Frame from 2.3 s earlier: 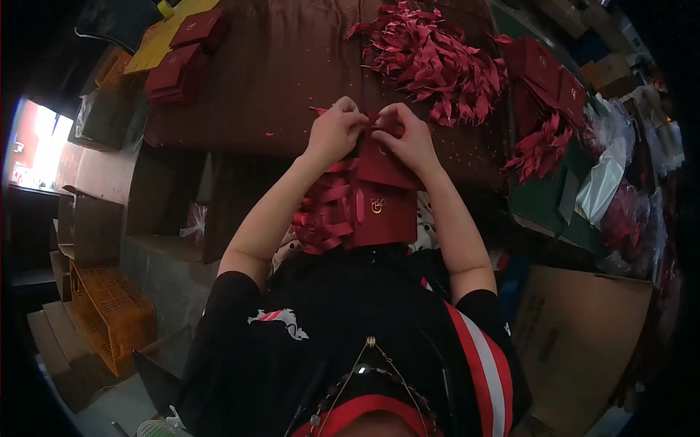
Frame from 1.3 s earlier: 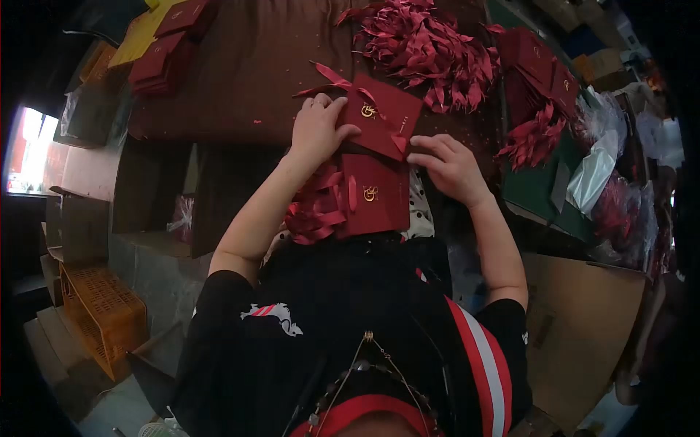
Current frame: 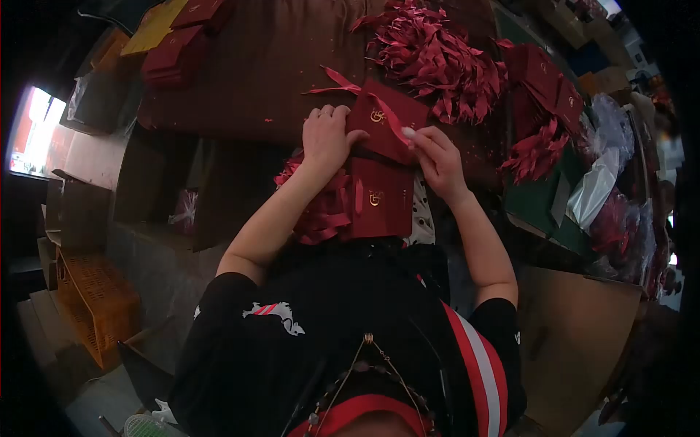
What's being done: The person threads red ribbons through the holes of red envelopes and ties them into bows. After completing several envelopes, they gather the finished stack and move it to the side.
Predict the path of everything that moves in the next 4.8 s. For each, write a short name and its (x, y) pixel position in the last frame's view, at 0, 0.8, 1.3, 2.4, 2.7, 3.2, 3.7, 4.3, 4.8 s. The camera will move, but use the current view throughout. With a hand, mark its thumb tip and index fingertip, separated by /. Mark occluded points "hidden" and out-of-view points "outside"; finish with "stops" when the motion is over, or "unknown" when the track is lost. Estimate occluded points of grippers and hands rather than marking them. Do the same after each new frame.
red envelope with gold logo: (386, 123) (390, 116) (389, 114) (393, 118) (391, 116) (391, 106) (375, 146) stops
red satin ribbon: (383, 111) (363, 105) (358, 103) (340, 115) (343, 116) hidden hidden hidden hidden
red satin ribbon: hidden hidden hidden hidden hidden hidden (458, 92) (414, 105) (410, 108)
left hand: (366, 134)/(346, 112) (356, 131)/(346, 117) (351, 135)/(350, 118) (309, 107)/(311, 106) (314, 117)/(320, 87) (348, 114)/(356, 103) (356, 101)/(349, 85) (365, 134)/(348, 116) (360, 134)/(343, 115)
right hand: (413, 148)/(406, 132) (368, 125)/(369, 118) (360, 130)/(365, 124) (372, 133)/(385, 118) (369, 127)/(381, 115) (454, 114)/(457, 111) (517, 75)/(515, 63) (443, 110)/(452, 101) (419, 134)/(422, 125)

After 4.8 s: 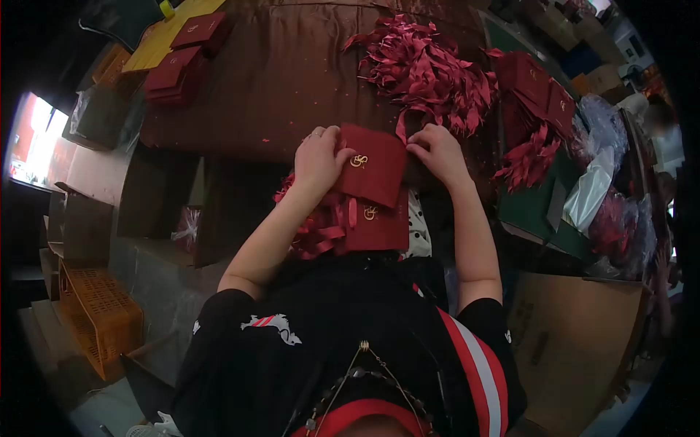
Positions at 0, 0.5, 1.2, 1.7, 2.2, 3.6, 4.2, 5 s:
red envelope with gold logo: (369, 164) (367, 165) (367, 166) (368, 217) (366, 224) hidden hidden hidden
red satin ribbon: (401, 123) (368, 111) (373, 132) stops
stack of red envelopes with ribbons: (359, 226) (359, 226) (359, 226) (351, 237) (344, 232) (343, 177) (323, 77) (333, 84)
left hand: (354, 151)/(337, 134) (349, 146)/(337, 133) (345, 186)/(328, 160) (343, 218)/(324, 188) (334, 237)/(327, 204) (275, 229)/(265, 210) (330, 118)/(300, 68) (311, 107)/(309, 65)
right hand: (411, 149)/(414, 140) (378, 133)/(375, 128) (417, 151)/(433, 145) (389, 232)/(397, 201) (360, 222)/(349, 173) (367, 155)/(368, 139) (346, 108)/(353, 82) (320, 156)/(331, 146)

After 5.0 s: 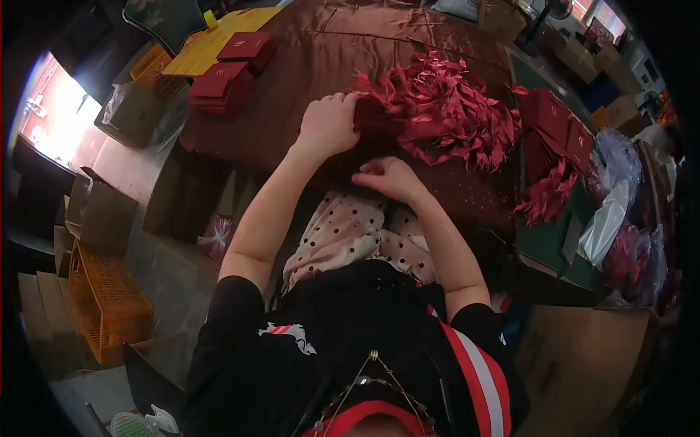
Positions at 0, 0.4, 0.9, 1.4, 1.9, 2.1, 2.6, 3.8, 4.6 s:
stack of red envelopes with ribbons: (377, 115) (377, 109) (382, 108) (356, 115) (359, 115) (365, 111) (367, 117) (375, 123) (336, 102)
left hand: (352, 134)/(353, 95) (358, 127)/(360, 82) (360, 126)/(366, 75) (329, 128)/(337, 84) (349, 133)/(319, 81) (362, 134)/(334, 80) (357, 134)/(338, 87) (367, 128)/(343, 96) (316, 93)/(294, 78)
right hand: (356, 180)/(366, 172) (383, 128)/(391, 97) (404, 82)/(399, 71) (365, 93)/(383, 70) (397, 87)/(394, 70) (407, 74)/(393, 71) (409, 68)/(392, 69) (403, 84)/(384, 78) (358, 195)/(356, 182)

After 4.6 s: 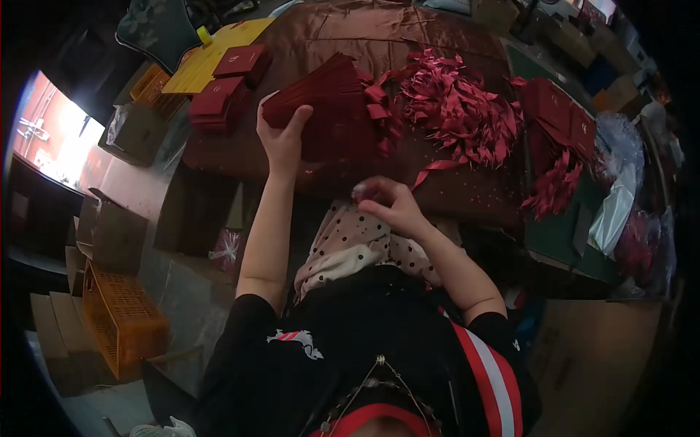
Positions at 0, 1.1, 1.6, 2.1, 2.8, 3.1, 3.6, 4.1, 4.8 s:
stack of red envelopes with ribbons: (331, 113) (335, 144) (385, 156) (449, 190) (445, 201) (430, 207) (416, 257) (403, 269) (626, 204)
left hand: (311, 105)/(288, 92) (304, 130)/(286, 117) (360, 144)/(361, 136) (422, 207)/(421, 180) (436, 190)/(427, 169) (426, 194)/(414, 155) (420, 251)/(438, 202) (429, 254)/(436, 221) (419, 188)/(422, 188)
right hand: (363, 203)/(360, 190) (428, 173)/(435, 155) (391, 190)/(404, 174) (484, 199)/(496, 171) (494, 193)/(473, 184) (471, 257)/(476, 235) (427, 265)/(430, 172) (433, 269)/(433, 241) (634, 221)/(631, 213)

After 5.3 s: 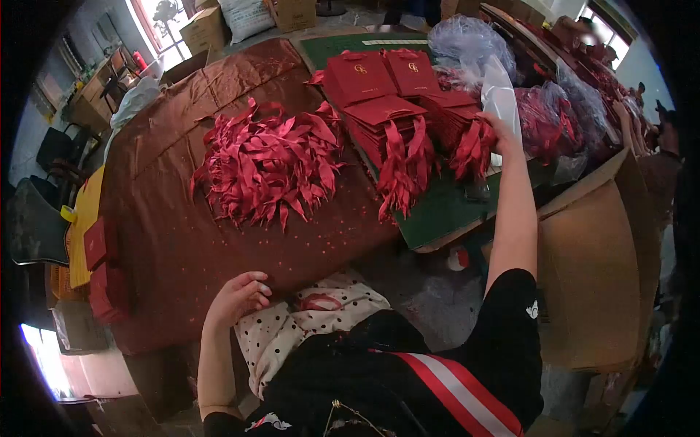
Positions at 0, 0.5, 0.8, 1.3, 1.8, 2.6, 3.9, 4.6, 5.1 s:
stack of red envelopes with ribbons: (456, 122) (441, 120) (442, 119) (401, 135) stops
stack of plain red envelopes: (109, 293) (109, 293) (109, 293) (109, 293) (109, 293) (111, 291) (179, 246) stops
left hand: (254, 282)/(263, 277) (252, 280)/(262, 276) (251, 281)/(261, 276) (254, 282)/(262, 276) (197, 306)/(198, 298) (88, 291)/(94, 299) (156, 254)/(173, 258) (197, 279)/(166, 248) (220, 289)/(203, 264)
right hand: (478, 110)/(473, 115) (456, 110)/(452, 117) (458, 99)/(450, 111) (500, 107)/(502, 106) (271, 259)/(266, 257) (271, 259)/(269, 256) (270, 260)/(267, 255) (270, 193)/(272, 175) (247, 178)/(241, 142)

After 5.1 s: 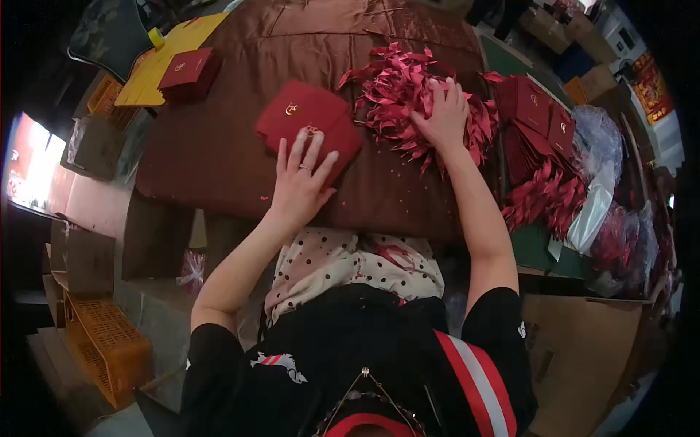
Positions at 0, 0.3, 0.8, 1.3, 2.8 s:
red envelope with gold logo: (322, 142) (351, 175) (363, 191) (369, 202) (370, 216)
red satin ribbon: hidden hidden (393, 122) (388, 156) (387, 164)
left hand: (329, 189)/(336, 154) (366, 224)/(367, 189) (361, 196)/(347, 172) (353, 185)/(335, 169) (355, 208)/(351, 183)
right hand: (414, 111)/(433, 81) (404, 128)/(396, 117) (388, 126)/(391, 122) (365, 193)/(367, 186) (361, 199)/(363, 195)

